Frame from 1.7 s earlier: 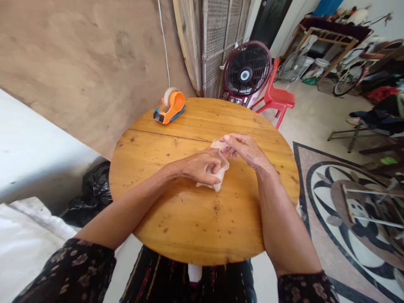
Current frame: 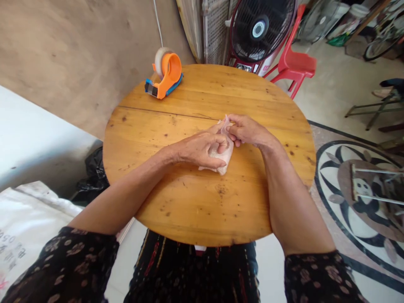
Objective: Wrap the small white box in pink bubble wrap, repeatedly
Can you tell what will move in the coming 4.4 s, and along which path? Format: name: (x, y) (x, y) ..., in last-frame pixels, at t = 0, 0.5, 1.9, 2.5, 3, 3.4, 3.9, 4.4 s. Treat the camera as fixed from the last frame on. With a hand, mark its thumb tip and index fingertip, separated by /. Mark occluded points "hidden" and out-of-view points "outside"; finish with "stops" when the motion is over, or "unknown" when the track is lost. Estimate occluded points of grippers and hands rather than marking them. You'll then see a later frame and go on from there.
pink bubble wrap: (225, 153) (225, 152) (224, 148) stops
right hand: (226, 131)/(224, 132) (228, 129)/(228, 131) (233, 128)/(232, 131) (232, 128)/(232, 128) (231, 124)/(232, 126) (229, 123)/(231, 123) (227, 124)/(229, 120) (226, 127)/(227, 123)

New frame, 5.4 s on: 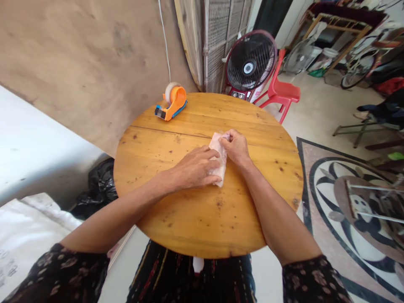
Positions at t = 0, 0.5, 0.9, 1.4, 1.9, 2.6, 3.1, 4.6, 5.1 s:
pink bubble wrap: (219, 159) (219, 155) (218, 159) (216, 166) (209, 172) (206, 178) stops
left hand: (218, 178)/(218, 170) (217, 177)/(220, 169) (217, 176)/(219, 166) (214, 174)/(211, 169) (209, 176)/(206, 176) (203, 181)/(205, 171) (197, 183)/(211, 166) (200, 170)/(197, 177) (205, 176)/(208, 173)
right hand: (222, 139)/(222, 140) (222, 138)/(226, 138) (222, 146)/(227, 147) (219, 161)/(225, 163) (213, 182)/(215, 182) (215, 187)/(206, 185) (213, 186)/(204, 186) (204, 186)/(205, 167) (206, 176)/(206, 171)

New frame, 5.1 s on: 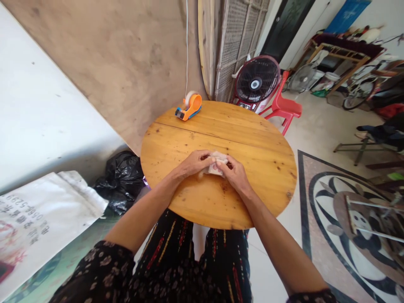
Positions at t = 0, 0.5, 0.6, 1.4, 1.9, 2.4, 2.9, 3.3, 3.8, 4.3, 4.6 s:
pink bubble wrap: (216, 163) (216, 165) (217, 165) (215, 167) (216, 166) (216, 168) (217, 170) (217, 171) (214, 173) (212, 172) (216, 173)
left hand: (218, 161)/(218, 162) (219, 165)/(221, 157) (218, 164)/(221, 156) (218, 163)/(220, 153) (218, 164)/(221, 154) (218, 165)/(222, 151) (219, 166)/(224, 154) (219, 165)/(221, 163) (218, 163)/(223, 162) stops
right hand: (217, 163)/(216, 161) (219, 163)/(219, 160) (218, 163)/(218, 161) (219, 163)/(218, 158) (220, 162)/(222, 156) (219, 154)/(218, 156) (224, 151)/(222, 155) (218, 156)/(216, 160) (219, 164)/(215, 162) (220, 169)/(215, 166) (228, 166)/(225, 168)

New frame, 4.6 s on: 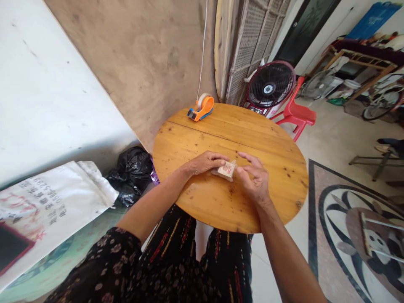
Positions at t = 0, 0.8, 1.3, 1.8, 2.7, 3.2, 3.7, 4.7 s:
left hand: (226, 164)/(231, 162) (227, 163)/(230, 162) (219, 153)/(222, 153) (220, 161)/(222, 161) (216, 165)/(222, 162) (216, 165)/(222, 163) (215, 164)/(221, 166) (213, 173)/(212, 176)
right hand: (238, 168)/(234, 171) (232, 169)/(232, 157) (242, 164)/(240, 157) (234, 168)/(229, 164) (235, 171)/(229, 166) (237, 169)/(232, 162) (234, 170)/(228, 167) (228, 174)/(230, 163)

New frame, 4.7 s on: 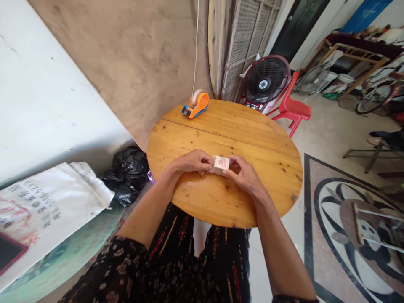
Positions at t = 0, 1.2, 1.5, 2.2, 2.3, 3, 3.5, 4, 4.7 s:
left hand: (208, 170)/(208, 173) (211, 170)/(209, 169) (210, 172)/(209, 171) (211, 170)/(210, 168) (211, 168)/(210, 167) (211, 166)/(217, 155) (207, 165)/(211, 160) (209, 167)/(209, 168) (208, 167)/(209, 168)
right hand: (224, 171)/(225, 160) (223, 169)/(221, 160) (230, 166)/(231, 164) (225, 175)/(229, 181) (224, 175)/(229, 181) (224, 173)/(227, 155) (224, 176)/(229, 155) (225, 172)/(226, 163) (224, 171)/(225, 162)

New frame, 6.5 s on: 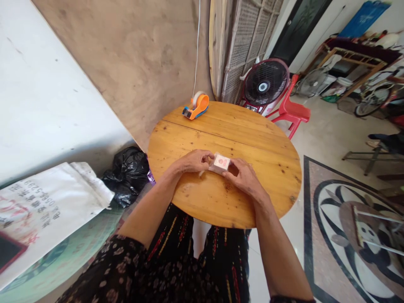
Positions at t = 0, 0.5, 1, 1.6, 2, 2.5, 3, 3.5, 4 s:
left hand: (205, 167)/(215, 161) (207, 168)/(216, 162) (205, 161)/(212, 157) (218, 162)/(218, 150) (219, 162)/(219, 150) (220, 164)/(225, 157) stops
right hand: (224, 172)/(226, 161) (224, 172)/(225, 164) (224, 173)/(227, 156) (221, 172)/(226, 155) (222, 171)/(226, 154) (221, 172)/(225, 154) (224, 168)/(227, 153) (231, 160)/(228, 155) (227, 153)/(224, 153)

